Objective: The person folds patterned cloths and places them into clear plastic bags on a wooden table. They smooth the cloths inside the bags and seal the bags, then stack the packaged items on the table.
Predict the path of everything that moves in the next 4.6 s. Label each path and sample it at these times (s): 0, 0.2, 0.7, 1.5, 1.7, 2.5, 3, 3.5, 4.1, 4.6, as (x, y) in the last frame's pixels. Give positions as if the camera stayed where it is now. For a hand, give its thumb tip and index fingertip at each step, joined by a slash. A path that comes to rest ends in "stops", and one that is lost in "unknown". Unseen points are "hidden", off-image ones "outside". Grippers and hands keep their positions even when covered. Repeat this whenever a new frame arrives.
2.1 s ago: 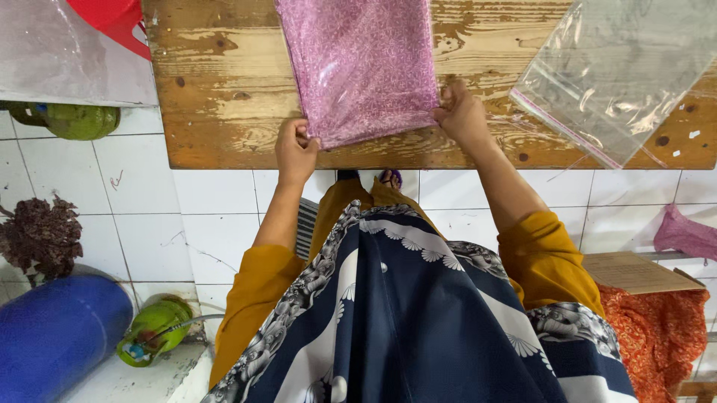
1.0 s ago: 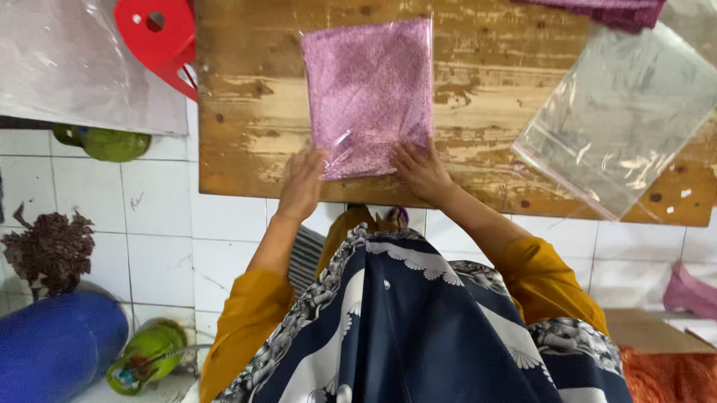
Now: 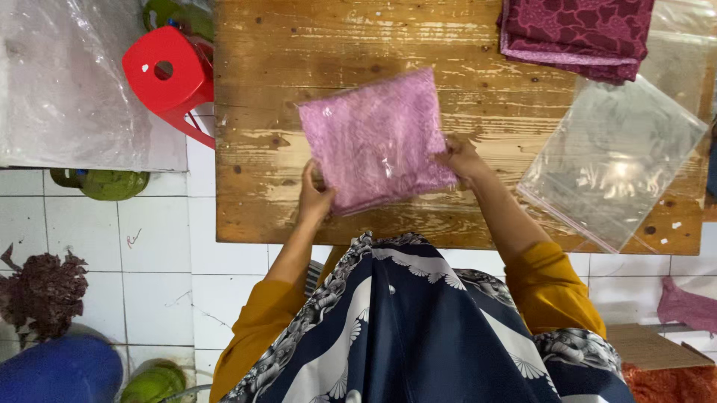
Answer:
pink cloth packed in clear bag: (378, 141) (386, 142) outside outside stops
maroon floral folded cloth: (577, 27) (577, 27) (577, 27) (577, 27) (577, 27) (577, 27) (577, 27) (577, 27) (519, 57) (514, 88)
clear plastic bag: (614, 162) (614, 162) (614, 162) (614, 162) (577, 198) (591, 193) (488, 195) (397, 156) (359, 161) (359, 161)
left hand: (333, 188)/(315, 163) (316, 149)/(310, 118) outside (402, 144)/(410, 135) (438, 205)/(443, 196) (502, 192)/(507, 168) (392, 191)/(394, 186) (327, 184)/(326, 181) (335, 141)/(325, 135) (507, 45)/(500, 59)
right hand: (438, 150)/(445, 141) (433, 122)/(444, 97) outside (511, 207)/(533, 190) (480, 244)/(494, 228) (603, 224)/(613, 225) (583, 203)/(601, 197) (510, 82)/(512, 61) (517, 76)/(513, 58) (562, 97)/(544, 93)

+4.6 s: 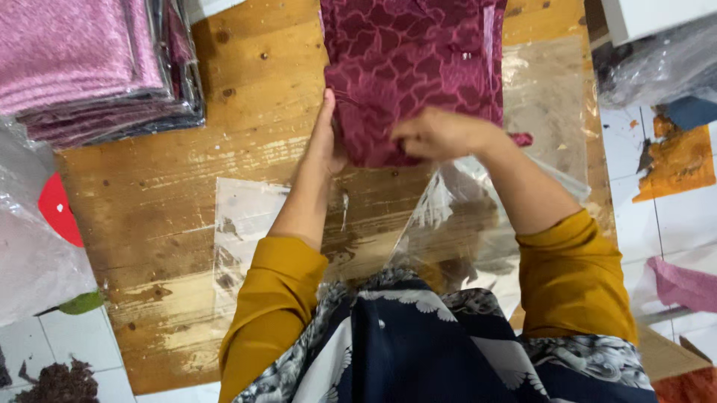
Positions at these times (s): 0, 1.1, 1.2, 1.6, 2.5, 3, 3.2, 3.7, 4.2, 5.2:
maroon floral folded cloth: (409, 84) (301, 297) (302, 296) (293, 307) (296, 293) (303, 281) (303, 283) (313, 269) (302, 273) (290, 278)
left hand: (333, 98)/(346, 98) (244, 288)/(221, 271) (242, 287)/(226, 274) (238, 292)/(227, 291) (234, 279)/(213, 273) (253, 298)/(244, 296) (252, 293)/(244, 291) (257, 273)/(249, 268) (251, 277)/(242, 273) (247, 290)/(229, 287)
right hand: (406, 145)/(390, 142) (341, 242)/(335, 236) (341, 238)/(333, 229) (316, 249)/(300, 238) (328, 232)/(325, 220) (349, 246)/(365, 244) (348, 241)/(362, 238) (350, 239)/(360, 227) (342, 247)/(350, 234) (334, 253)/(348, 238)

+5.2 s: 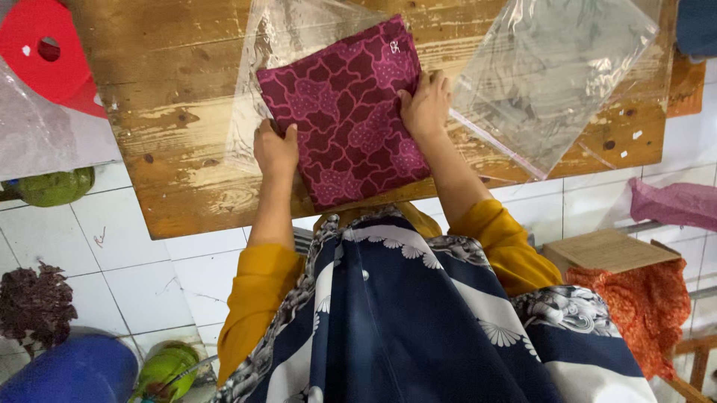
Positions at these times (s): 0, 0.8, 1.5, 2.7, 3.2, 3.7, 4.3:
maroon floral folded cloth: (347, 114) (356, 114) (361, 113) (359, 115) (378, 106) (463, 101) (522, 134)
clear plastic bag: (297, 50) (297, 50) (297, 50) (297, 50) (290, 88) (314, 104) (360, 97)
left hand: (293, 126)/(270, 119) (304, 128)/(283, 120) (337, 116)/(328, 94) (331, 124)/(321, 100) (332, 141)/(332, 121) (313, 139)/(313, 135) (370, 126)/(364, 105)
right hand: (401, 91)/(423, 72) (409, 87)/(415, 74) (381, 88)/(378, 79) (373, 98)/(377, 76) (375, 103)/(379, 85) (473, 112)/(474, 77) (531, 147)/(544, 110)

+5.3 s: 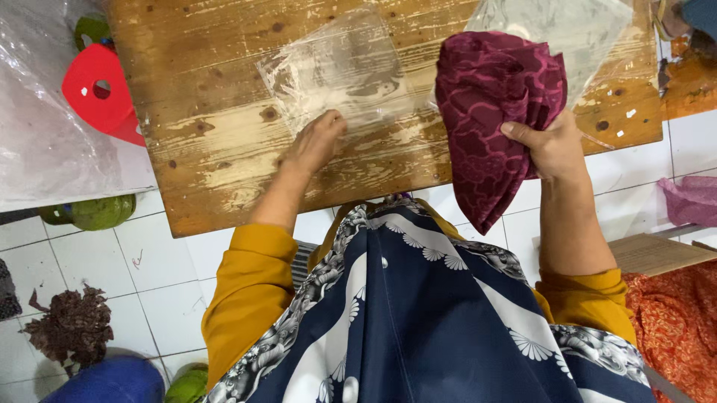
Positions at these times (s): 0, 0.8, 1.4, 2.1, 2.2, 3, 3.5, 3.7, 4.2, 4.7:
maroon floral folded cloth: (495, 118) (388, 152) (376, 144) (365, 136) (366, 134) (364, 118) (369, 129) (367, 125) (376, 120) (372, 128)
clear plastic bag: (336, 81) (318, 68) (313, 57) (312, 69) (316, 69) (318, 65) (323, 76) (321, 74) (330, 70) (331, 69)
left hand: (339, 136)/(342, 126) (319, 137)/(331, 100) (330, 142)/(356, 113) (311, 133)/(309, 120) (302, 131)/(297, 122) (331, 146)/(324, 131) (307, 139)/(304, 132) (328, 146)/(300, 128) (346, 140)/(344, 114) (349, 157)/(329, 130)
right hand: (503, 128)/(509, 95) (388, 151)/(386, 126) (369, 141)/(370, 120) (357, 129)/(354, 86) (358, 126)/(353, 84) (353, 118)/(365, 67) (384, 119)/(386, 86) (380, 118)/(385, 84) (375, 140)/(373, 129) (334, 157)/(315, 131)

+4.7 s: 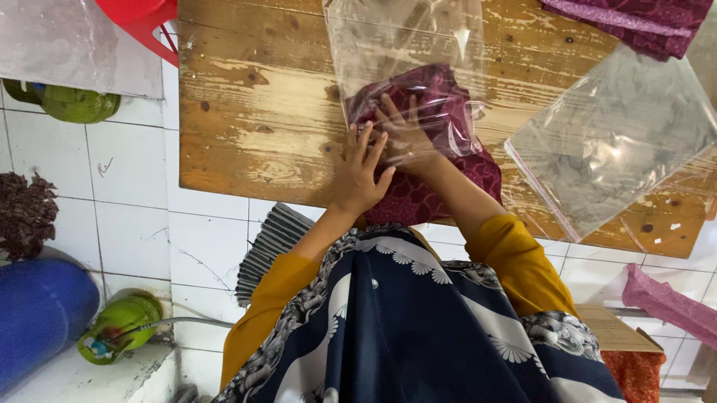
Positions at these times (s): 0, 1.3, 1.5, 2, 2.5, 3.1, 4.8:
maroon floral folded cloth: (426, 146) (419, 145) (414, 143) (396, 156) (391, 150) (392, 133) (401, 140)
clear plastic bag: (408, 67) (396, 71) (392, 72) (368, 77) (373, 73) stops
thin clear plastic strip: hidden (620, 231) (620, 231) (620, 231) (622, 232) (624, 232) outside
left hand: (393, 168)/(385, 134) (424, 167)/(423, 146) (428, 172)/(425, 144) (409, 147)/(411, 131) (460, 206)/(471, 196) (489, 205)/(498, 200) (665, 172)/(673, 151)
right hand: (371, 156)/(363, 123) (419, 110)/(442, 89) (432, 109)/(422, 86) (405, 180)/(419, 146) (496, 229)/(510, 222) (614, 231)/(621, 228) outside

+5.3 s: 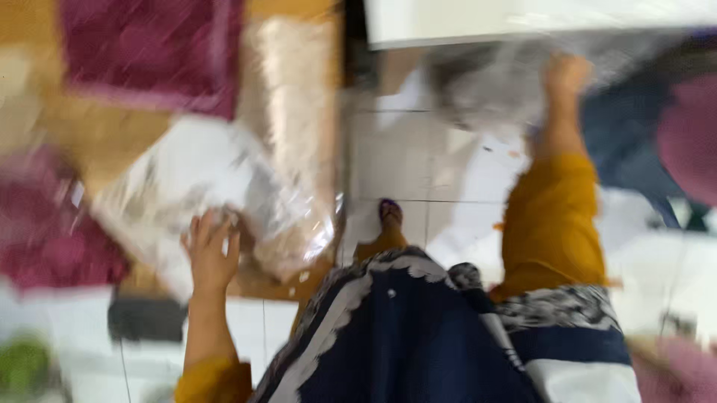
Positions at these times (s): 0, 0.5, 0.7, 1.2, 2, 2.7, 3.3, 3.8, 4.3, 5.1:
maroon floral folded cloth: (50, 224) (50, 224) (50, 224) (36, 167) (71, 183) (44, 192) (77, 182) (69, 176) outside (22, 281)
clear plastic bag: (31, 157) (31, 157) (31, 157) outside (23, 116) (2, 133) (32, 127) (23, 125) outside outside
left hand: (237, 235)/(231, 218) (100, 261)/(67, 257) (76, 239)/(55, 232) outside (22, 201)/(39, 199) (18, 209)/(34, 203) (49, 209)/(64, 208) (49, 209)/(57, 199) outside outside

